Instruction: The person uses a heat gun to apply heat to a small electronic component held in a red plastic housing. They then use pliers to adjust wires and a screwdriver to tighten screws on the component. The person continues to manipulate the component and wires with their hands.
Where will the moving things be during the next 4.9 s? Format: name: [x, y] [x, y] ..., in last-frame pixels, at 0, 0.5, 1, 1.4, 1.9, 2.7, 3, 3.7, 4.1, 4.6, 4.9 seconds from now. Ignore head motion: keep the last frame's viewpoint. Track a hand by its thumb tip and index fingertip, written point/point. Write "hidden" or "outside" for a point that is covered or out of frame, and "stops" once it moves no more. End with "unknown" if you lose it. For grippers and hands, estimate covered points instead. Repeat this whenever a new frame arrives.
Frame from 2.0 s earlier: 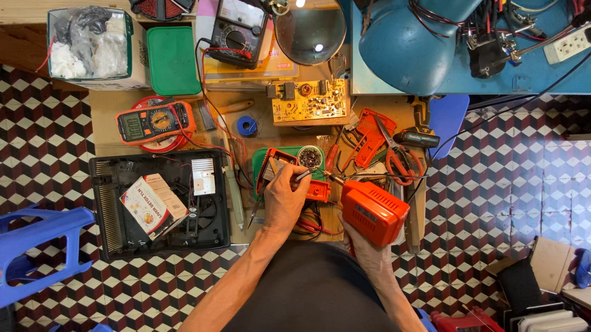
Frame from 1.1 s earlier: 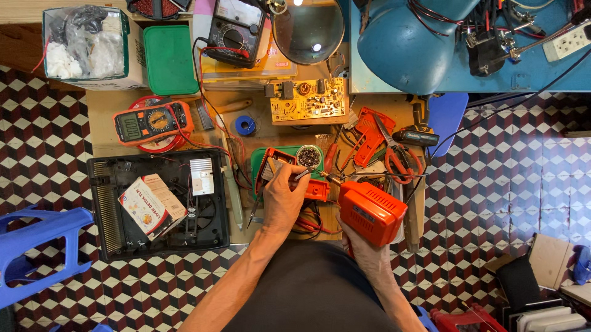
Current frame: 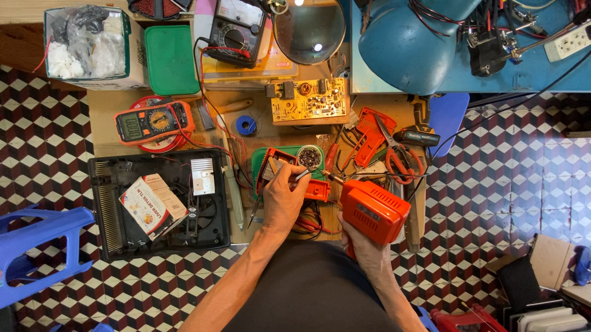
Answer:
orange soldering gun: [375, 212] [372, 212] [372, 212] [370, 213] [372, 211] [365, 218] [363, 219] [370, 216] stops
right hand: [343, 219]/[344, 219] [340, 220]/[342, 220] [341, 219]/[349, 201] [338, 221]/[351, 201] [341, 219]/[343, 218] [343, 228]/[342, 210] [349, 229]/[343, 216] [346, 225]/[337, 212] stops

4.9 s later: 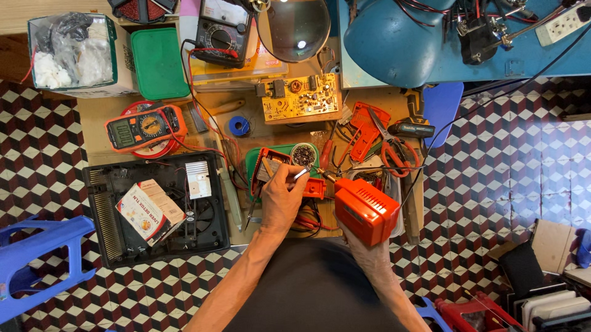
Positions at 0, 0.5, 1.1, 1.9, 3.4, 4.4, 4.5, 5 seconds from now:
orange soldering gun: [367, 211] [367, 213] [367, 213] [385, 204] [377, 210] [379, 208] [378, 211] [376, 214]
right hand: [345, 226]/[335, 214] [347, 227]/[336, 214] [347, 226]/[335, 215] [354, 212]/[353, 211] [344, 220]/[346, 211] [348, 216]/[348, 216] [348, 219]/[349, 216] [346, 221]/[349, 216]

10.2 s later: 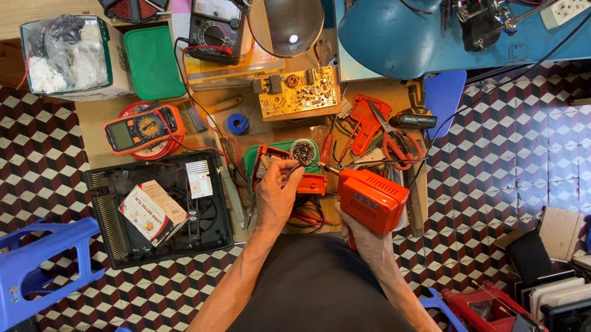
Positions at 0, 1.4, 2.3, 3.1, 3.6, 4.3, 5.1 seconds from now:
orange soldering gun: [372, 200] [384, 205] [371, 206] [376, 196] [409, 194] [400, 207] [381, 209]
right hand: [341, 211]/[340, 209] [353, 213]/[354, 212] [343, 219]/[345, 219] [348, 211]/[348, 213] [374, 202]/[374, 200] [391, 211]/[382, 221] [349, 177]/[352, 167]

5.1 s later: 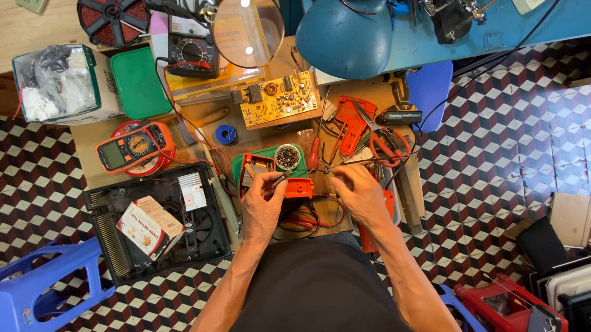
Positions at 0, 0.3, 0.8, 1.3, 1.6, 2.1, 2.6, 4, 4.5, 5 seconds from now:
thin black cable: [342, 167] [324, 172] [319, 174] [305, 174] [303, 175] [302, 175] [302, 175] [304, 169] [306, 169] [309, 168]
left hand: [284, 183]/[280, 177] [277, 180]/[273, 173] [278, 179]/[277, 168] [279, 177]/[278, 167] [278, 178]/[279, 168] [279, 179]/[281, 169] [280, 181]/[282, 170] [292, 186]/[288, 174] [293, 188]/[290, 175] [294, 190]/[283, 163]
right hand: [336, 182]/[338, 171] [318, 179]/[317, 172] [310, 174]/[307, 169] [306, 178]/[298, 170] [304, 180]/[298, 170] [302, 179]/[297, 173] [302, 181]/[296, 173] [303, 172]/[301, 164] stops

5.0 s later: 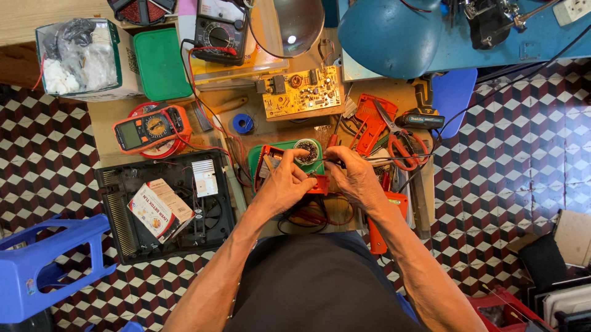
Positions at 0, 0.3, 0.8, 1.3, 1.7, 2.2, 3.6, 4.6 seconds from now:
orange soldering gun: [389, 210] [389, 210] [389, 210] [389, 210] [389, 210] [382, 210] [372, 149] [362, 150]
thin black cable: [332, 160] [333, 162] [336, 164] [340, 165] [342, 166] [343, 165] [339, 175] [337, 176]
left hand: [314, 181]/[303, 154] [319, 187]/[316, 163] [317, 185]/[318, 171] [318, 185]/[320, 168] [319, 184]/[321, 169] [320, 185]/[322, 168] [316, 195]/[318, 177] [315, 196]/[317, 178]
right hand: [327, 165]/[327, 154] [326, 167]/[327, 154] [328, 167]/[329, 156] [331, 166]/[334, 142] [390, 214]/[411, 208] [370, 233]/[391, 231] [355, 176]/[356, 172] [346, 175]/[347, 169]

